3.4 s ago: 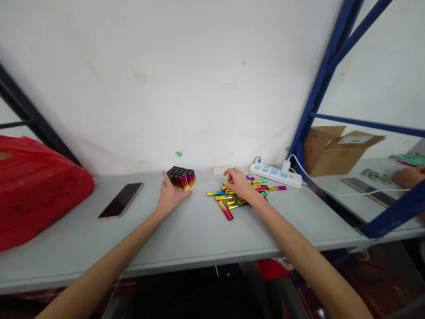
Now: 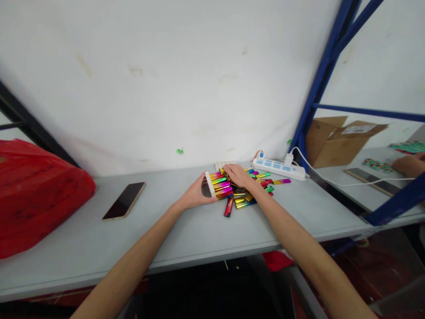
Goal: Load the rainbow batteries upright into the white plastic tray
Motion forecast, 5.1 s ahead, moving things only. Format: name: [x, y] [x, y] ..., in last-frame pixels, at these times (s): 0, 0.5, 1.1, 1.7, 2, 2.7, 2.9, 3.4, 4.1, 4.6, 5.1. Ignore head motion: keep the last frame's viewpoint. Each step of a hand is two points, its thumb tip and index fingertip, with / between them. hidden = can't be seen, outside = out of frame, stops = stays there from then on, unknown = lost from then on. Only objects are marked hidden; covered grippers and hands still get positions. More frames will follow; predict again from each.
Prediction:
small white plastic tray: [210, 184] [210, 185] [210, 185] [210, 185] [210, 185] [208, 185] [209, 185] [209, 185] [202, 187] [190, 182] [191, 175]
bunch of rainbow batteries: [222, 184] [221, 184] [222, 184] [220, 191] [220, 190] [220, 186] [221, 187] [220, 195] [215, 192] [216, 194] [221, 191]
left hand: [218, 201]/[213, 173] [218, 201]/[212, 172] [218, 202]/[212, 172] [217, 202]/[213, 173] [217, 202]/[212, 172] [217, 202]/[213, 175] [217, 202]/[214, 175] [215, 202]/[209, 172] [208, 203]/[202, 171] [196, 193]/[188, 169] [189, 182]/[188, 175]
right hand: [224, 167]/[225, 175] [226, 167]/[228, 175] [225, 166]/[227, 171] [212, 178]/[212, 177] [214, 177]/[215, 176] [229, 172]/[229, 177] [228, 170]/[228, 175] [213, 182]/[212, 182] [211, 187]/[210, 185] [210, 184]/[208, 180] [227, 166]/[223, 165]

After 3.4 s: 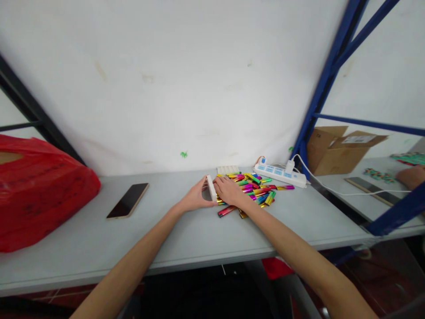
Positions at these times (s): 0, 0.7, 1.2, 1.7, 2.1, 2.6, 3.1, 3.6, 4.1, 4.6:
small white plastic tray: [211, 188] [205, 190] [193, 185] [194, 177] stops
long white plastic tray: [228, 170] [228, 170] [228, 170] [228, 170] [228, 170] [228, 170] [227, 170] [203, 176] [190, 201] [200, 199]
left hand: [217, 206]/[212, 175] [210, 206]/[204, 174] [198, 196]/[191, 172] [192, 185]/[190, 178] [194, 182]/[188, 169] [207, 169]/[204, 161] [219, 175]/[217, 175] [188, 184]/[183, 186] [179, 214]/[181, 196] [191, 209]/[193, 194]
right hand: [215, 186]/[214, 186] [213, 190]/[212, 188] [213, 188]/[210, 184] [230, 170]/[225, 169] [235, 166]/[230, 165] [239, 165]/[233, 164] [232, 168]/[232, 163] [249, 162]/[246, 160] [254, 175]/[257, 175] [256, 175]/[256, 173]

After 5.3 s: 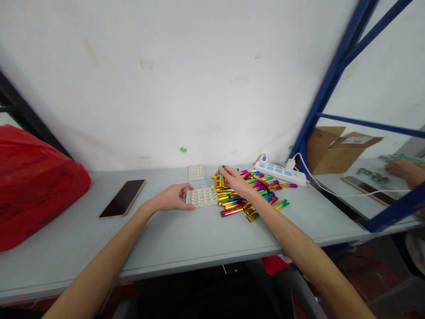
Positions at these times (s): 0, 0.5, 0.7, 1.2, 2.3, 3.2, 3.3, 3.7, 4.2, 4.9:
green-gold rainbow battery: [221, 176] [217, 181] [218, 182] [200, 185] [187, 183] stops
pink-gold rainbow battery: hidden hidden hidden hidden hidden [213, 174] [214, 174] [212, 181] [201, 183] [191, 188]
left hand: [193, 208]/[193, 193] [193, 208]/[193, 193] [191, 211]/[192, 191] [188, 210]/[187, 194] [185, 208]/[180, 196] [191, 207]/[187, 195] stops
right hand: [219, 169]/[219, 174] [214, 172]/[220, 186] [215, 175]/[219, 187] [199, 185]/[199, 187] [227, 181]/[224, 181] [207, 172]/[208, 180] [206, 171]/[209, 181] [210, 174]/[212, 186] [199, 179]/[196, 183] [190, 188]/[191, 187]

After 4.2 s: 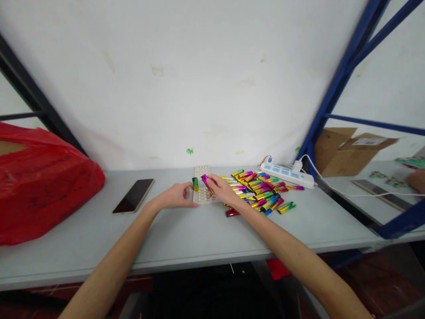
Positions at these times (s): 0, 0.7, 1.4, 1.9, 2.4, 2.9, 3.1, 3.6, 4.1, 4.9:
pink-gold rainbow battery: [207, 183] [196, 188] stops
silver-gold rainbow battery: hidden hidden hidden hidden [228, 179] [224, 174] [219, 178] [217, 180] [205, 189] [198, 190]
right hand: [205, 179]/[202, 183] [196, 188]/[197, 186] [228, 179]/[227, 177] [227, 178]/[230, 179] [226, 179]/[226, 177] [221, 167]/[220, 174] [213, 172]/[213, 178] [211, 178]/[218, 188] [202, 183]/[206, 189] [195, 190]/[199, 188]

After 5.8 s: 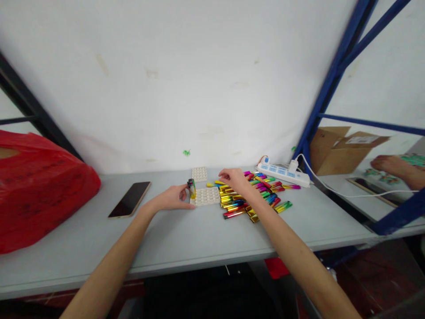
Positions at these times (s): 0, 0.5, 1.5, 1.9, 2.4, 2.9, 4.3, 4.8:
silver-gold rainbow battery: hidden hidden [222, 172] [219, 171] [220, 175] [206, 189] [196, 191] [196, 191]
right hand: [221, 179]/[218, 177] [225, 179]/[224, 177] [220, 172]/[222, 173] [216, 169]/[215, 173] [216, 171]/[221, 183] [201, 185]/[206, 190] [230, 179]/[228, 177] [231, 182]/[231, 177]

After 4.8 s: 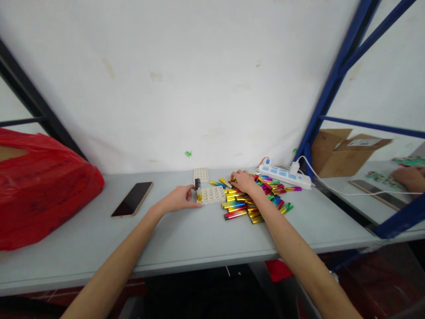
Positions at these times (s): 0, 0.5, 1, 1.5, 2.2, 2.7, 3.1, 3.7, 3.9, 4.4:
green-gold rainbow battery: hidden [231, 171] [221, 175] [217, 182] [205, 191] [199, 196] stops
right hand: [231, 183]/[231, 179] [226, 172]/[227, 170] [214, 172]/[217, 180] [213, 174]/[218, 186] [202, 186]/[206, 190] [195, 196]/[203, 194] [226, 182]/[228, 180] [220, 170]/[220, 170] [221, 167]/[219, 171] [210, 180]/[218, 189]

